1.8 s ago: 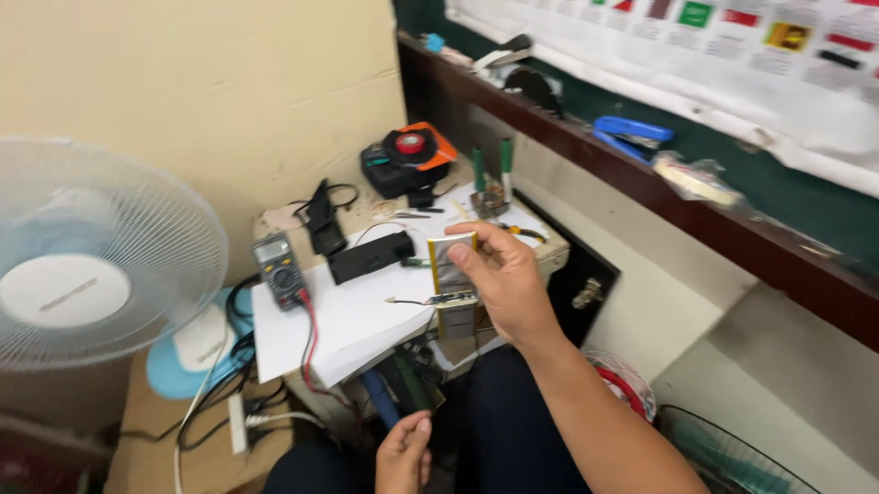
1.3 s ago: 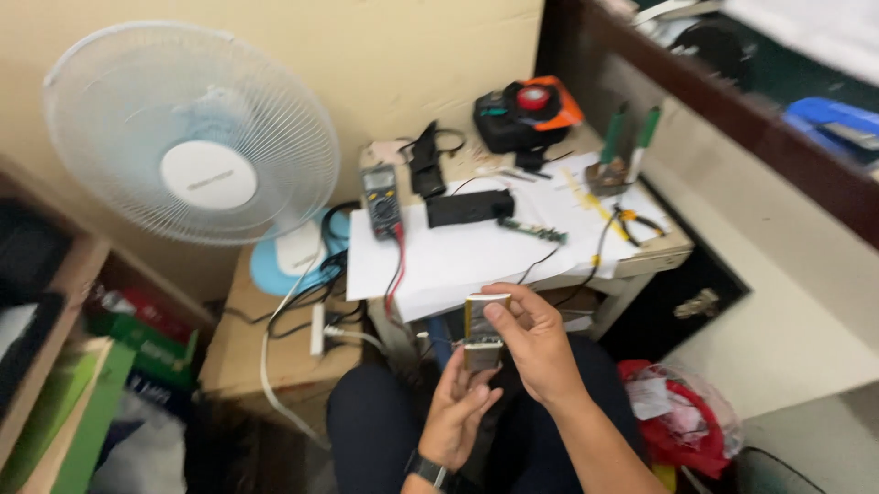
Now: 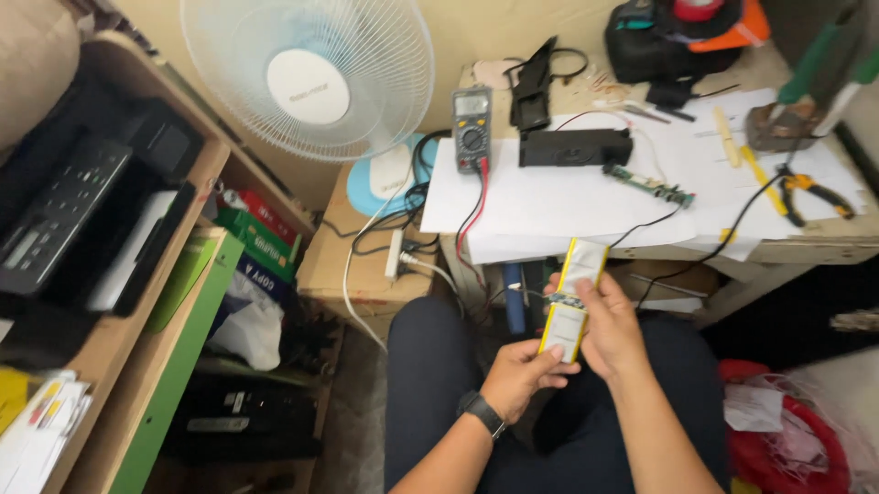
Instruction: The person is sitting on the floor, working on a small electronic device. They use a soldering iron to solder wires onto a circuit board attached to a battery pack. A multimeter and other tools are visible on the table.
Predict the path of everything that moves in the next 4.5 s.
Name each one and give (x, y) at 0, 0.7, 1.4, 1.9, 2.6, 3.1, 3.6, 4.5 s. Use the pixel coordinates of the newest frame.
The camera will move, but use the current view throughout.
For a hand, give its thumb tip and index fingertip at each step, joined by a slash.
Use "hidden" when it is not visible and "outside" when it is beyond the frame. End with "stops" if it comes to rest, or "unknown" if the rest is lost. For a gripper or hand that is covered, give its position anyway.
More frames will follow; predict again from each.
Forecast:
left hand: (562, 350)/(569, 346) (560, 351)/(558, 361) (552, 344)/(554, 354) (553, 342)/(545, 360) (551, 350)/(558, 343) (553, 347)/(548, 357) (553, 344)/(545, 355) (550, 348)/(553, 342)

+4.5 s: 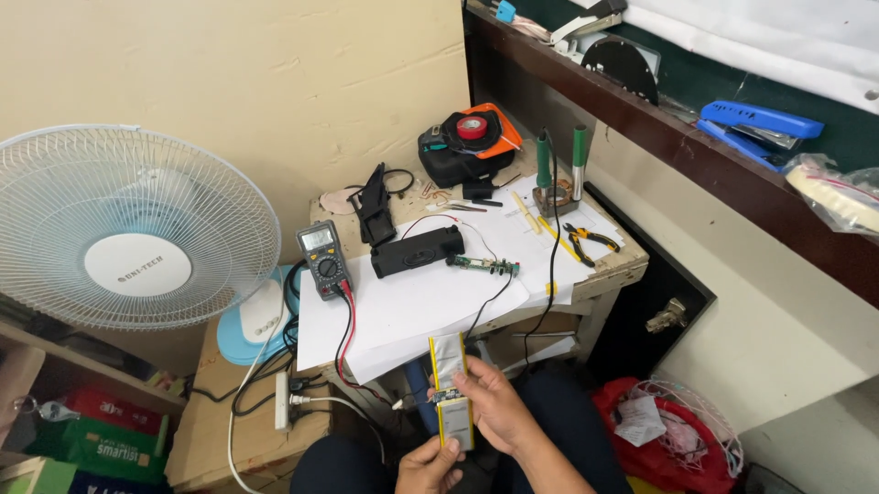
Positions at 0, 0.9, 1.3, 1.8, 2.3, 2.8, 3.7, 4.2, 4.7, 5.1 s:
silver battery pack with yellow edges: (450, 392) (461, 387) stops
left hand: (457, 440)/(460, 431) (451, 434)/(454, 439) (419, 427)/(426, 461) (446, 438)/(454, 423) (456, 443)/(458, 433) (434, 434)/(445, 446) (454, 439)/(458, 440) (450, 439)/(456, 445) (442, 436)/(442, 443) (457, 442)/(461, 424)
right hand: (453, 376)/(439, 364) (462, 370)/(449, 356) (468, 368)/(455, 354) stops

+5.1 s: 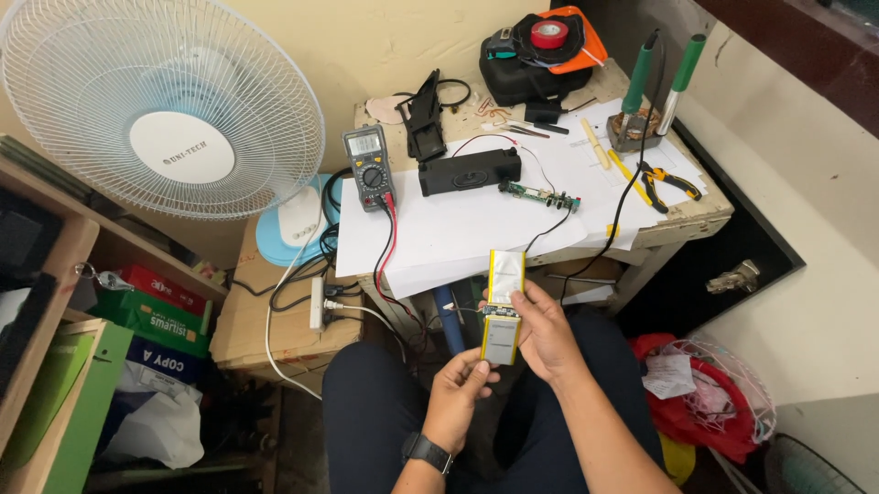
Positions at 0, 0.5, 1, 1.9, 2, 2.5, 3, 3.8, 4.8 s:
silver battery pack with yellow edges: (503, 309) (501, 310) (501, 311) (502, 311) (503, 311) (501, 308) (500, 308) (482, 288) (468, 238)
left hand: (487, 363)/(492, 347) (486, 363)/(492, 351) (487, 363)/(491, 352) (487, 363)/(492, 352) (488, 363)/(491, 352) (488, 362)/(491, 352) (487, 362)/(490, 351) (434, 323)/(440, 313) (413, 233)/(418, 228)
right hand: (514, 294)/(499, 278) (512, 295)/(498, 280) (512, 295)/(498, 282) (517, 291)/(498, 281) (516, 291)/(498, 280) (516, 291)/(501, 276) (518, 290)/(498, 272) (503, 284)/(506, 270) (505, 240)/(498, 259)

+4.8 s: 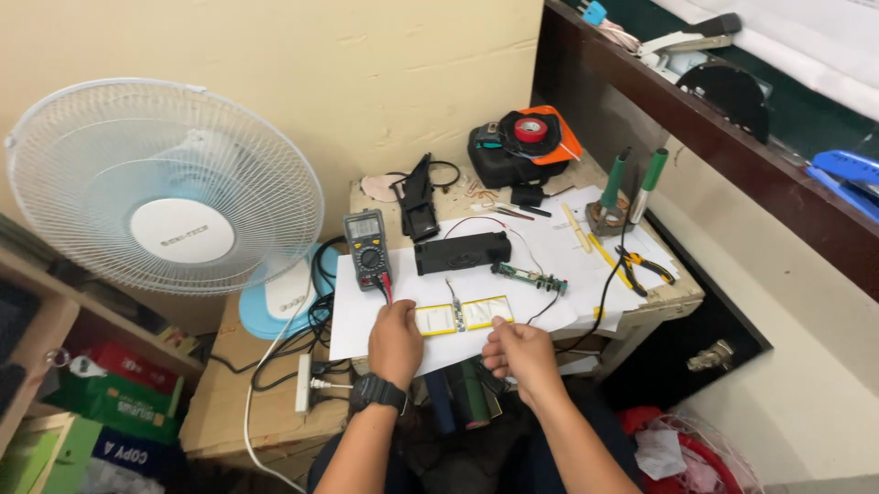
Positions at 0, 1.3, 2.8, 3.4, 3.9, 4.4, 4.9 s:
green-handled soldering iron: (610, 192) (610, 192) (608, 185) (597, 254) (582, 295) (599, 292) (648, 308)
left hand: (407, 312)/(411, 305) (437, 332)/(424, 305) (432, 335)/(420, 308) (434, 334)/(423, 307) (432, 332)/(422, 308) (436, 315)/(425, 295) (493, 340)/(481, 364)
right hand: (497, 320)/(489, 338) (539, 346)/(528, 372) (602, 180)/(613, 170) (622, 251)/(628, 255) (603, 299)/(596, 291) (614, 305)/(610, 289) (662, 320)/(661, 311)

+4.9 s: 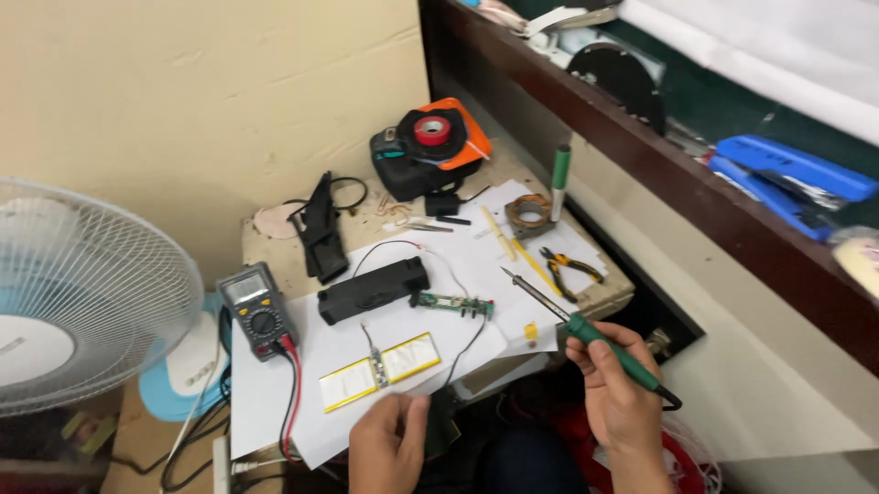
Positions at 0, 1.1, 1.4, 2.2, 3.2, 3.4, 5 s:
green-handled soldering iron: (582, 328) (580, 378) (553, 461) (473, 385) (486, 385) (490, 388) hidden
left hand: (420, 400)/(411, 431) outside/(519, 493) (546, 463)/(574, 462) (483, 398)/(507, 388) (494, 397)/(519, 398) (498, 399)/(523, 400) unknown
right hand: (598, 341)/(596, 328) (570, 382)/(582, 365) outside/(574, 488) (542, 270)/(546, 274) (546, 301)/(548, 301) (545, 300)/(547, 305) unknown

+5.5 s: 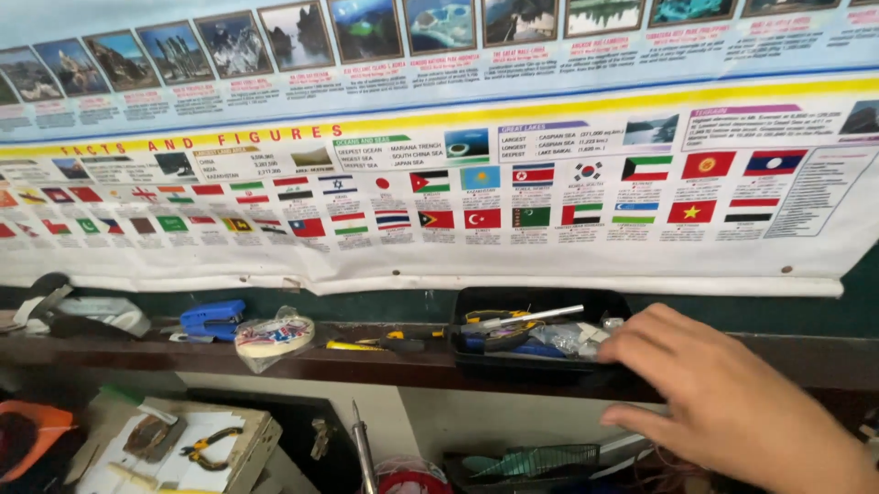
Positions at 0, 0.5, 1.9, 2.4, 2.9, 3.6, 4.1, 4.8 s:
black plastic box of tools: (540, 338) outside outside outside outside outside outside (485, 350)
right hand: (603, 422)/(604, 368) outside outside outside outside outside outside (532, 385)/(536, 361)

